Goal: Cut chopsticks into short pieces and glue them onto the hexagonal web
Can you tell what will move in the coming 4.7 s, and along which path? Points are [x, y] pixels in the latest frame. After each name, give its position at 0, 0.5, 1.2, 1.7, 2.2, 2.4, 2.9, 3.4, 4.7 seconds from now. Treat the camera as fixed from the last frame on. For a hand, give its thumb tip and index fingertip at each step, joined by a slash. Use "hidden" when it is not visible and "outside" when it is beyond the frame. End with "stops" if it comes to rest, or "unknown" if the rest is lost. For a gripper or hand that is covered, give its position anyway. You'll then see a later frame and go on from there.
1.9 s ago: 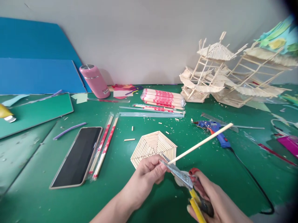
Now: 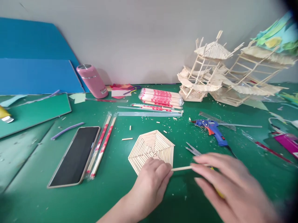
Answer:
scissors with red and yellow handles: [205, 161] [205, 161] [205, 161] [205, 161] [205, 161] [205, 161] [205, 161] [205, 161] [214, 160]
long wooden chopstick: [191, 167] [197, 165] [194, 170] [195, 172] [195, 191] [194, 187] [197, 153] [176, 129] [176, 129]
short chopstick piece: hidden hidden hidden hidden [168, 191] [170, 188] [166, 177] [160, 175] [191, 163]
left hand: [170, 172]/[173, 177] [161, 173]/[165, 176] [160, 172]/[164, 176] [162, 173]/[164, 180] [171, 191]/[169, 214] [173, 189]/[177, 205] [167, 176]/[172, 190] [162, 176]/[164, 186] [217, 167]/[216, 179]
right hand: [196, 177]/[186, 167] [176, 169]/[168, 169] [172, 171]/[165, 171] [172, 172]/[166, 169] [177, 189]/[188, 209] [176, 187]/[176, 205] [186, 151]/[179, 150] [180, 124]/[177, 120] [218, 143]/[202, 143]

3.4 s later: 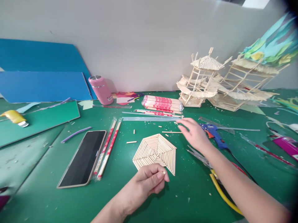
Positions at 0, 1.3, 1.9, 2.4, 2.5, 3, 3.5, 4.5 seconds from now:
scissors with red and yellow handles: [213, 170] [214, 156] [192, 153] [171, 154] [168, 157] [167, 160] [169, 157] [195, 162]
short chopstick piece: [163, 173] [191, 159] [173, 155] [154, 163] [153, 168] [153, 171] [158, 169] [164, 155]
left hand: [165, 173]/[168, 183] [214, 161]/[215, 174] [190, 151]/[194, 159] [170, 154]/[174, 158] [169, 156]/[174, 159] [168, 161]/[172, 167] [174, 156]/[176, 163] [166, 154]/[171, 160]
right hand: [181, 127]/[178, 124] [215, 141]/[201, 143] [200, 161]/[196, 167] [203, 170]/[197, 157] [189, 176]/[186, 156] [177, 177]/[176, 157] [174, 175]/[172, 154] [194, 174]/[192, 155]

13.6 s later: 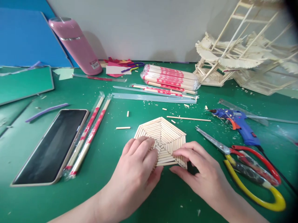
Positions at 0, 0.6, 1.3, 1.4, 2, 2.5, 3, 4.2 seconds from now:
left hand: [157, 161]/[160, 158] [157, 161]/[161, 157] [157, 163]/[163, 169] [158, 163]/[164, 170] [155, 164]/[164, 160] [158, 163]/[165, 162] [158, 161]/[165, 168] [158, 161]/[162, 167]
right hand: [177, 165]/[173, 156] [181, 163]/[177, 160] [179, 163]/[173, 166] [180, 164]/[174, 167] [179, 164]/[173, 167] [180, 164]/[173, 168] [185, 163]/[180, 162] [180, 161]/[178, 166]

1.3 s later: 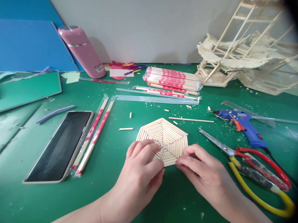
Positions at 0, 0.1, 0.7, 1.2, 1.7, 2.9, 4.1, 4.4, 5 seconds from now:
left hand: [160, 164]/[165, 170] [160, 164]/[166, 171] [158, 165]/[166, 161] [160, 164]/[168, 163] [161, 162]/[168, 169] [160, 162]/[165, 168] [162, 164]/[165, 168] [163, 162]/[165, 168] [161, 168]/[166, 170]
right hand: [182, 164]/[176, 167] [182, 165]/[176, 168] [182, 165]/[176, 168] [183, 165]/[176, 169] [187, 164]/[183, 163] [183, 163]/[180, 167] [182, 164]/[179, 171] [181, 164]/[178, 170] [181, 165]/[176, 168]

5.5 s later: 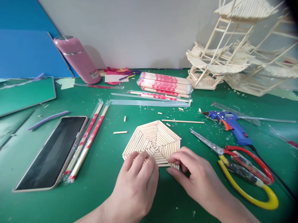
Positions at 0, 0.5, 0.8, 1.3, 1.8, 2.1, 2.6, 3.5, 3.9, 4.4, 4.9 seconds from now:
scissors with red and yellow handles: [228, 159] [228, 159] [228, 159] [228, 159] [227, 157] [231, 163] [268, 168] [205, 167] [199, 157] [192, 155] [190, 155]
short chopstick piece: [163, 165] [163, 165] [170, 172] [190, 211] [202, 201] [202, 185] [197, 172] hidden hidden hidden hidden
left hand: [155, 171]/[159, 168] [154, 171]/[159, 168] [163, 184]/[170, 172] [197, 213]/outside [215, 207]/[205, 211] [212, 187]/[205, 196] [204, 173]/[205, 184] [209, 154]/[218, 183] [197, 138]/[198, 161] [188, 136]/[186, 156] [187, 144]/[191, 161]
right hand: [172, 168]/[170, 167] [173, 166]/[170, 169] [174, 177]/[172, 182] [246, 179]/[240, 154] [247, 174]/[237, 152] [236, 176]/[237, 168] [263, 182]/[245, 180] [241, 173]/[219, 148] [248, 178]/[241, 178] [260, 168]/[241, 160] [222, 172]/[216, 166]

